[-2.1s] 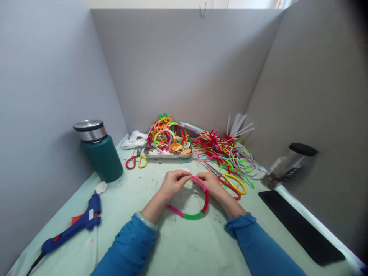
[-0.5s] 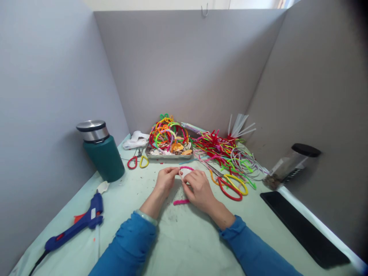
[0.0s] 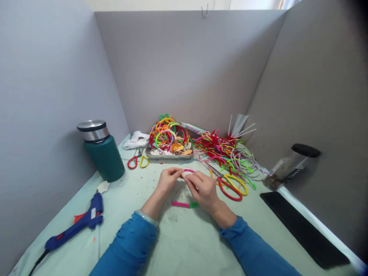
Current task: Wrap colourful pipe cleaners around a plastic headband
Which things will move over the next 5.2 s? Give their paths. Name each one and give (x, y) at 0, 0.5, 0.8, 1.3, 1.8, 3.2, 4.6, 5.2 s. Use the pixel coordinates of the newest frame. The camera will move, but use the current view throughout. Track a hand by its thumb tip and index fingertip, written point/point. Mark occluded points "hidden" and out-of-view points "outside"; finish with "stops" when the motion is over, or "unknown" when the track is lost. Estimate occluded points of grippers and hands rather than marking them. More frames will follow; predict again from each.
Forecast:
headband wrapped in pink, green and red: (196, 205) (206, 212) (206, 213) (205, 213) (205, 211) stops
pale pink pipe cleaner: (185, 175) (195, 170) (195, 169) (201, 170) (211, 203) (191, 181) (192, 182) (194, 194)
left hand: (184, 171)/(185, 172) (192, 181)/(193, 183) (191, 179)/(192, 184) (191, 179)/(191, 184) (191, 177)/(190, 172) (192, 179)/(188, 179) (191, 178)/(192, 177) (191, 178)/(189, 178)
right hand: (188, 180)/(185, 179) (197, 170)/(194, 170) (197, 170)/(194, 172) (198, 171)/(197, 174) (196, 178)/(198, 184) (192, 181)/(192, 179) stops

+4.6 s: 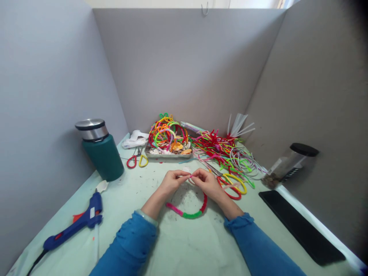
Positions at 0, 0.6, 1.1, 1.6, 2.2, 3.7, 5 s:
pale pink pipe cleaner: (191, 181) (193, 193) (193, 193) (194, 193) (194, 194) (202, 177) (195, 164)

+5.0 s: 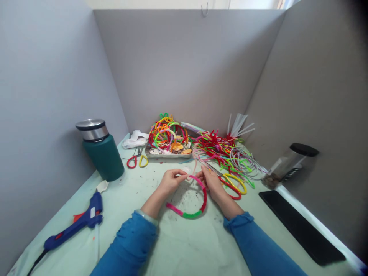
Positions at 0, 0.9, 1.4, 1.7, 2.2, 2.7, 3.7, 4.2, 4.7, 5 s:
pale pink pipe cleaner: (195, 164) (190, 184) (190, 185) (190, 184) (189, 179) (191, 184) (200, 165) (202, 165) (201, 163) (200, 161)
left hand: (189, 176)/(188, 177) (189, 180)/(188, 173) (190, 181)/(188, 174) (189, 179)/(187, 178) (187, 177)/(186, 179) (187, 178)/(185, 183) (185, 176)/(183, 184) (186, 176)/(185, 176) (184, 178)/(189, 177) (185, 178)/(189, 175)

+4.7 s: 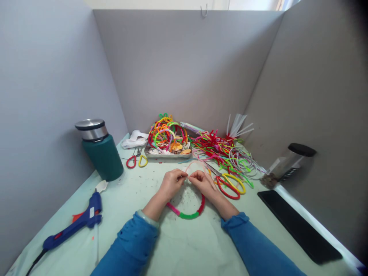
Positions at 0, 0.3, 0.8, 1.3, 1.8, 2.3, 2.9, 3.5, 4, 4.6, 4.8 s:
pale pink pipe cleaner: (201, 163) (200, 161) (197, 161) (193, 165) (192, 166) (190, 177) (191, 183) (188, 179) (188, 181) (195, 191) (195, 186)
left hand: (184, 178)/(188, 177) (184, 178)/(188, 175) (185, 177)/(188, 179) (185, 179)/(187, 179) (189, 179)/(188, 185) (187, 181)/(188, 182) (186, 179)/(187, 185) (185, 175)/(186, 183) (183, 175)/(183, 185) (185, 173)/(183, 178) (186, 177)/(186, 176)

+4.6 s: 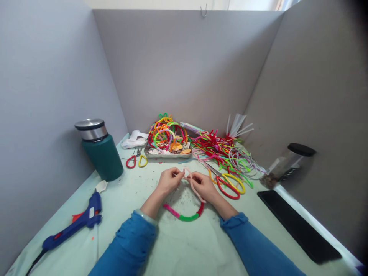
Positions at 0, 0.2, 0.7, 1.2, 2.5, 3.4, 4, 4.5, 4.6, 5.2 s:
pale pink pipe cleaner: (195, 191) (194, 186) (192, 161) (191, 161) (184, 164) (183, 182) (185, 194) (181, 192) (181, 192) (180, 169)

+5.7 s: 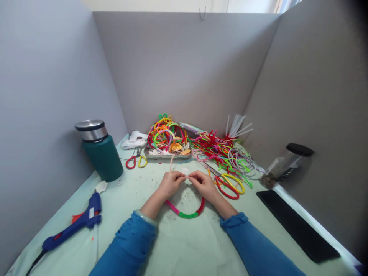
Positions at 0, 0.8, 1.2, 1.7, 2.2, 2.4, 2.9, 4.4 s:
pale pink pipe cleaner: (172, 165) (182, 182) (184, 184) (183, 181) (170, 185) (170, 182) (174, 179) (176, 177)

